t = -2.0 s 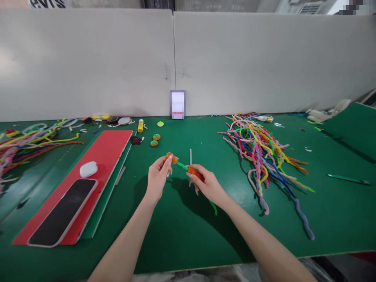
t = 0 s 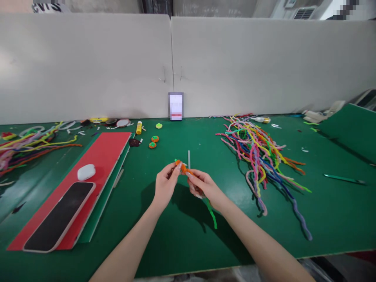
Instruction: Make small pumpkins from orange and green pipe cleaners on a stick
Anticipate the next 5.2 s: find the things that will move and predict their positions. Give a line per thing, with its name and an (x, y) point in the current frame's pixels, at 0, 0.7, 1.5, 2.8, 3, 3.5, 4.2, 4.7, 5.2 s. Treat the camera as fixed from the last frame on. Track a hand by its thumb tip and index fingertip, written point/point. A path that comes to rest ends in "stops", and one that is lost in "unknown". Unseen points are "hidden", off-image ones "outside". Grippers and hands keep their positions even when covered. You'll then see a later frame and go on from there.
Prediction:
orange and green pipe cleaner pumpkin piece: (188, 172) (189, 171) (187, 175) (189, 186) (192, 186) (194, 186) (188, 174) (188, 175) (190, 181)
left hand: (182, 166)/(184, 166) (179, 165)/(181, 158) (177, 164)/(179, 163) (176, 165)/(176, 167) (179, 167)/(178, 168) (181, 168)/(179, 170) (183, 169)/(183, 170) (183, 168)/(183, 172) (179, 167)/(179, 170)
right hand: (189, 173)/(183, 175) (189, 174)/(185, 174) (187, 177)/(181, 178) (188, 175)/(180, 179) (188, 175)/(182, 178) (190, 173)/(184, 175) (187, 176)/(180, 178) (187, 177)/(181, 179) (183, 185)/(180, 180)

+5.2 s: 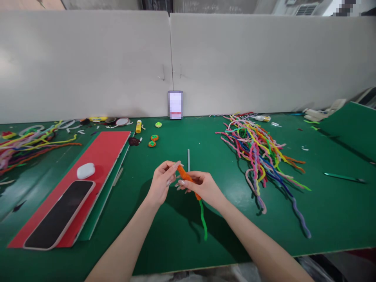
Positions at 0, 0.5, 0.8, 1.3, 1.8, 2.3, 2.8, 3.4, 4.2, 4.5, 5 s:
orange and green pipe cleaner pumpkin piece: (189, 179) (188, 176) (188, 176) (192, 190) (193, 193) (194, 192) (186, 179) (174, 183) (184, 186) stops
left hand: (178, 165)/(178, 168) (179, 167)/(180, 170) (179, 166)/(179, 170) (181, 167)/(180, 171) (181, 168)/(182, 171) (182, 167)/(181, 171) (166, 159)/(167, 161) (170, 160)/(168, 160) (190, 173)/(193, 180) (191, 175)/(196, 181) (192, 178)/(190, 186)
right hand: (181, 184)/(179, 178) (183, 180)/(180, 180) (182, 182)/(181, 179) (187, 175)/(180, 181) (187, 174)/(180, 185) (184, 176)/(180, 185) (183, 191)/(175, 187) (188, 183)/(188, 194) (193, 174)/(194, 181) (192, 173)/(192, 176) (192, 169)/(197, 154)

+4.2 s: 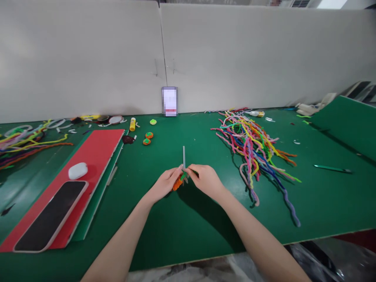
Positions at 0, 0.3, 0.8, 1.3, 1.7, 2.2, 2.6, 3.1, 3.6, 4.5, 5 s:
orange and green pipe cleaner pumpkin piece: (179, 183) (179, 184) (180, 182) (184, 176) (183, 175) (173, 172) (173, 165) (180, 160) (181, 169) (164, 170) (168, 166)
left hand: (184, 170)/(187, 177) (185, 172)/(191, 177) (186, 174)/(185, 182) (185, 177)/(187, 182) (186, 177)/(184, 183) (181, 179)/(184, 181) (176, 174)/(181, 171) (186, 178)/(190, 175) (185, 173)/(182, 181) (166, 162)/(167, 160) (174, 167)/(175, 171)
right hand: (187, 170)/(188, 177) (187, 170)/(187, 173) (187, 166)/(191, 150) (185, 168)/(181, 170) (183, 156)/(177, 160) (166, 158)/(162, 161) (168, 164)/(162, 167) (179, 161)/(173, 161) (181, 154)/(174, 156) (165, 165)/(162, 169) (173, 163)/(176, 155)

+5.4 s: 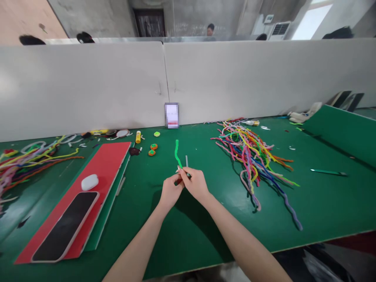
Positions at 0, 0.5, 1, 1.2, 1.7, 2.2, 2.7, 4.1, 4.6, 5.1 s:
orange and green pipe cleaner pumpkin piece: (180, 171) (179, 171) (174, 173) (174, 176) (178, 178) (182, 183) (178, 177) (178, 173) (175, 173) (182, 178)
left hand: (185, 180)/(189, 180) (189, 181)/(190, 183) (174, 170)/(175, 163) (174, 170)/(176, 164) (179, 171)/(181, 170) (184, 179)/(185, 184) (171, 167)/(176, 172) (174, 168)/(171, 179) (176, 171)/(176, 181) (179, 173)/(178, 181)
right hand: (180, 170)/(177, 176) (180, 171)/(176, 174) (173, 174)/(168, 173) (176, 173)/(169, 173) (180, 171)/(174, 177) (176, 176)/(184, 185) (178, 169)/(177, 180) (174, 177)/(173, 168) (178, 170)/(179, 182) (181, 167)/(182, 183)

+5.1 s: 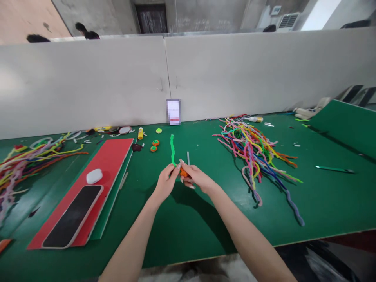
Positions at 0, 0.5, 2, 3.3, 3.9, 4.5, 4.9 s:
orange and green pipe cleaner pumpkin piece: (183, 172) (185, 171) (174, 166) (182, 171) (182, 172) (181, 175) (182, 168)
left hand: (180, 167)/(179, 176) (184, 168)/(183, 174) (178, 165)/(178, 173) (180, 170)/(178, 177) (181, 171)/(179, 178) (177, 164)/(178, 166) (182, 169)/(179, 172)
right hand: (182, 162)/(183, 178) (184, 159)/(187, 175) (180, 167)/(179, 169) (182, 162)/(185, 178) (187, 159)/(184, 177) (180, 163)/(181, 180) (183, 161)/(182, 171)

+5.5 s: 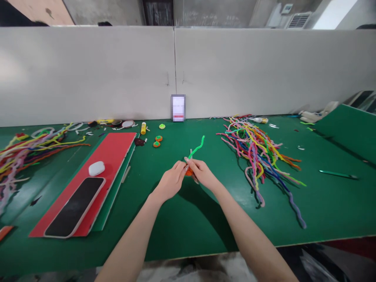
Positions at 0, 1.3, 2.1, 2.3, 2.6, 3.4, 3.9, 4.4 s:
orange and green pipe cleaner pumpkin piece: (189, 170) (192, 170) (199, 160) (198, 159) (193, 164) (187, 171) (182, 185) (180, 187)
left hand: (186, 168)/(188, 172) (187, 169)/(194, 162) (182, 160)/(178, 177) (178, 159)/(176, 174) (176, 158)/(175, 173) (171, 160)/(170, 173) (173, 161)/(172, 173) (176, 162)/(175, 173)
right hand: (187, 160)/(189, 171) (188, 161)/(188, 171) (202, 148)/(203, 159) (199, 152)/(198, 160) (187, 169)/(189, 160) (188, 166)/(180, 171) (183, 180)/(174, 184) (181, 183)/(178, 183)

